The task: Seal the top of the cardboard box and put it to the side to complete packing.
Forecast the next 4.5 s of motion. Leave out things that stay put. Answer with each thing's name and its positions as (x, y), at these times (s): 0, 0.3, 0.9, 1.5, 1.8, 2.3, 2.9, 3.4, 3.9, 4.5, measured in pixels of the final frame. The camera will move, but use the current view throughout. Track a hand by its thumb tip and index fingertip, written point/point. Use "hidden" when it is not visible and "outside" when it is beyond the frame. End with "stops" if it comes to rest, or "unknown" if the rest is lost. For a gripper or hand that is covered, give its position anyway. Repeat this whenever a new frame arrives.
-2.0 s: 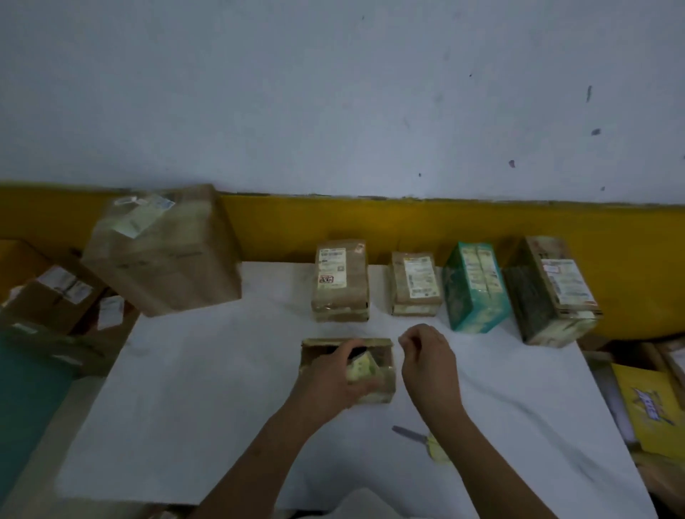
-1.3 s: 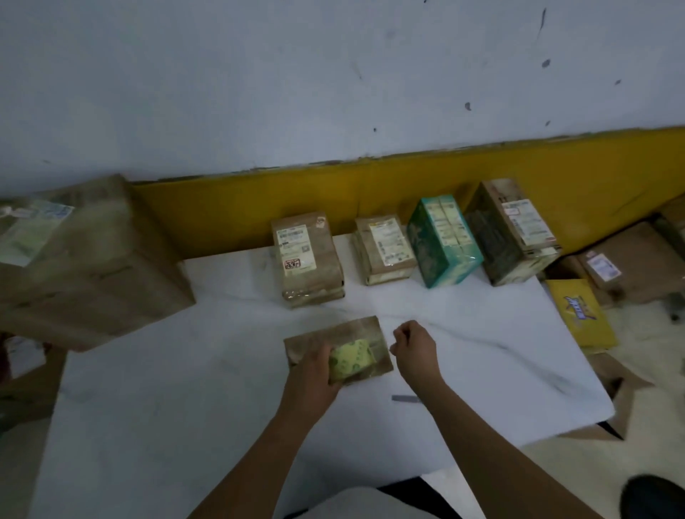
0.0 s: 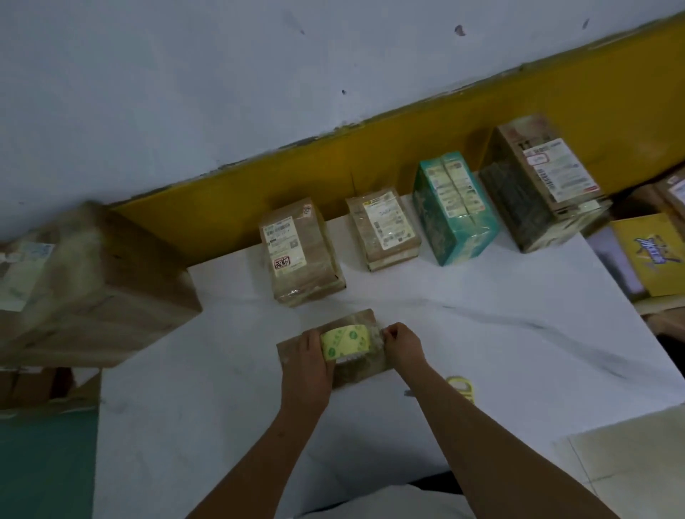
small brown cardboard box with taped seam: (334, 353) (333, 353) (333, 354) (342, 350) (335, 351) (356, 321) (359, 327) (359, 327) (365, 318) (362, 333)
roll of clear packing tape with yellow-green core: (346, 344) (346, 342) (253, 373) (251, 381) (270, 379) (302, 388) (316, 413) (337, 411) (333, 415) (320, 416)
yellow-handled scissors: (455, 387) (455, 387) (455, 387) (455, 387) (455, 387) (455, 387) (438, 393) (447, 397) (329, 324) (341, 386)
left hand: (329, 355)/(319, 333) (330, 352)/(319, 332) (231, 381)/(234, 369) (229, 410)/(227, 387) (247, 404)/(249, 384) (308, 400)/(294, 382) (333, 387)/(328, 380) (350, 382)/(345, 381) (340, 383)/(344, 394) (330, 391)/(332, 391)
right hand: (385, 330)/(387, 335) (373, 321)/(378, 308) (365, 323)/(370, 315) (369, 329)/(381, 311) (277, 355)/(298, 314) (300, 364)/(304, 320) (452, 402)/(440, 382) (450, 410)/(463, 416) (325, 332)/(326, 336) (320, 403)/(335, 387)

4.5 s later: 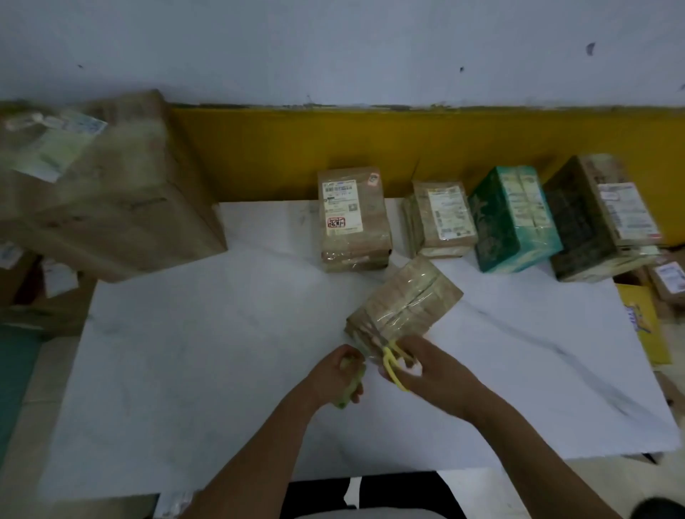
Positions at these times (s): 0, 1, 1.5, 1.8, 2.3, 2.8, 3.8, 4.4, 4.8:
roll of clear packing tape with yellow-green core: (349, 384) (343, 385) (315, 403) (306, 428) (331, 502) (317, 509) (323, 507) (320, 509) hidden
yellow-handled scissors: (390, 357) (377, 380) (378, 387) (381, 408) stops
left hand: (366, 362)/(364, 362) (359, 366)/(354, 359) (319, 384)/(323, 376) (310, 413)/(311, 402) (336, 494)/(326, 470) (312, 491)/(306, 477) (310, 465)/(298, 455) (290, 460)/(261, 491) (325, 369)/(331, 370)
right hand: (382, 365)/(390, 356) (369, 381)/(388, 402) (395, 402)/(391, 404) (385, 420)/(390, 428) (329, 450)/(329, 456) (322, 457)/(321, 467) (312, 444)/(318, 429) (339, 498)/(315, 465) (412, 357)/(404, 333)

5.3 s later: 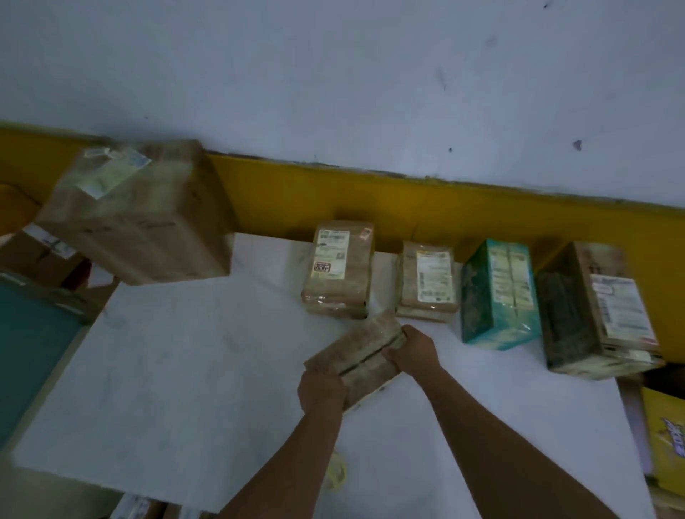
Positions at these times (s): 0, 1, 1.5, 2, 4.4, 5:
small brown cardboard box with taped seam: (356, 361) (381, 304) (335, 280) (338, 270) (393, 392) (393, 392)
roll of clear packing tape with yellow-green core: hidden hidden hidden hidden (242, 473) (353, 382)
left hand: (324, 371)/(312, 373) (350, 306)/(353, 286) (288, 305)/(315, 266) (256, 263)/(312, 233) (261, 433)/(259, 438) (388, 383)/(385, 354)
right hand: (381, 348)/(397, 333) (398, 289)/(394, 273) (389, 250)/(392, 221) (335, 308)/(368, 200) (266, 442)/(277, 446) (413, 363)/(400, 367)

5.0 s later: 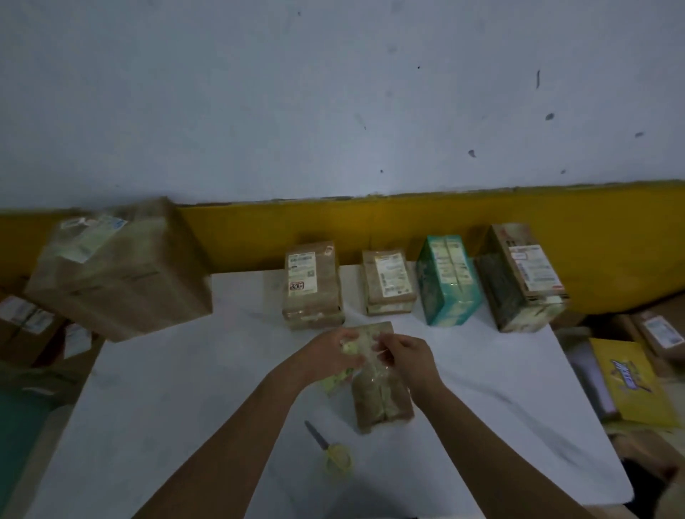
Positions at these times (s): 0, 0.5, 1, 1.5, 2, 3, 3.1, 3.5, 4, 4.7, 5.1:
small brown cardboard box with taped seam: (379, 383) (379, 383) (379, 383) (380, 366) (398, 330) (416, 230) (420, 213) (442, 169) (449, 142) (453, 165) (421, 160)
roll of clear packing tape with yellow-green core: (340, 366) (318, 373) (324, 379) (340, 378) (349, 333) (343, 176) (366, 163) (364, 111) (324, 108) (304, 136) (300, 106)
left hand: (368, 358)/(362, 339) (341, 360)/(314, 365) (340, 369)/(316, 374) (349, 369)/(333, 374) (361, 330)/(350, 327) (357, 183)/(377, 199) (360, 165)/(370, 185) (332, 105)/(342, 105) (361, 114)/(387, 125) (297, 121)/(301, 120) (341, 124)/(383, 132)
right hand: (384, 339)/(375, 345) (434, 345)/(421, 350) (421, 362)/(414, 372) (361, 355)/(401, 341) (393, 323)/(417, 299) (469, 207)/(473, 199) (463, 167)/(442, 197) (471, 121)/(448, 154) (520, 127)/(458, 145) (477, 136)/(444, 157) (483, 142)/(434, 157)

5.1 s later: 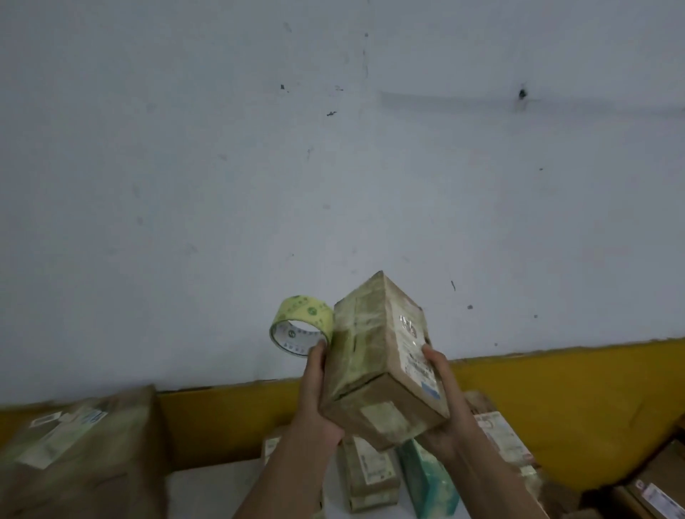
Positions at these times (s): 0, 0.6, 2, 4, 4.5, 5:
small brown cardboard box with taped seam: (383, 362) (380, 356) (431, 382) outside stops
roll of clear packing tape with yellow-green core: (302, 325) (340, 299) (363, 388) outside stops
left hand: (330, 336)/(357, 339) (327, 303)/(340, 305) (397, 358)/(381, 355) unknown
right hand: (419, 348)/(392, 355) (385, 334)/(382, 333) (447, 356)/(422, 370) outside/(477, 487) outside outside

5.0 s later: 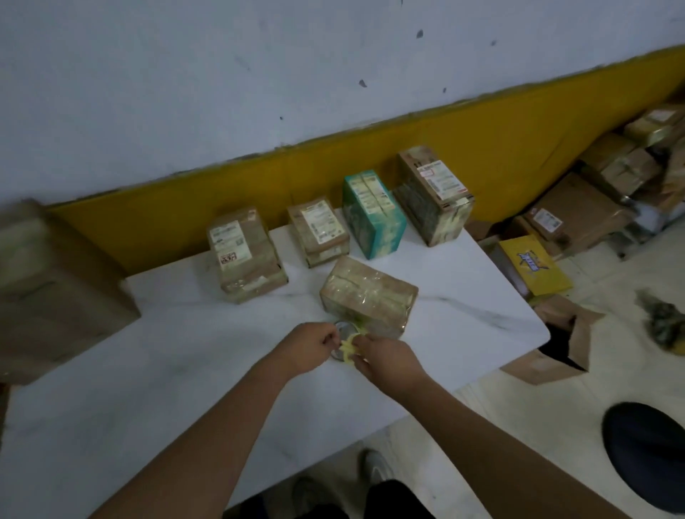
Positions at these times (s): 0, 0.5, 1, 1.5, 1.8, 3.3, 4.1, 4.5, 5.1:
roll of clear packing tape with yellow-green core: (345, 338) (353, 318) (347, 364) (345, 359) (344, 359) (289, 382) outside outside outside
yellow-handled scissors: (346, 346) (360, 273) (360, 273) (356, 303) (376, 351) hidden (346, 372) stops
left hand: (335, 339)/(337, 348) (368, 317)/(343, 310) (356, 335)/(355, 340) (353, 333)/(354, 336) (352, 333)/(352, 331) (291, 371)/(290, 360) (222, 511)/outside (220, 502)/(219, 505) (195, 487)/(209, 496)
right hand: (352, 349)/(355, 339) (361, 276)/(365, 284) (362, 276)/(363, 281) (353, 310)/(363, 308) (366, 357)/(382, 369) (286, 352)/(290, 353) (213, 491)/(217, 494) (210, 491)/(222, 473) outside/(214, 486)

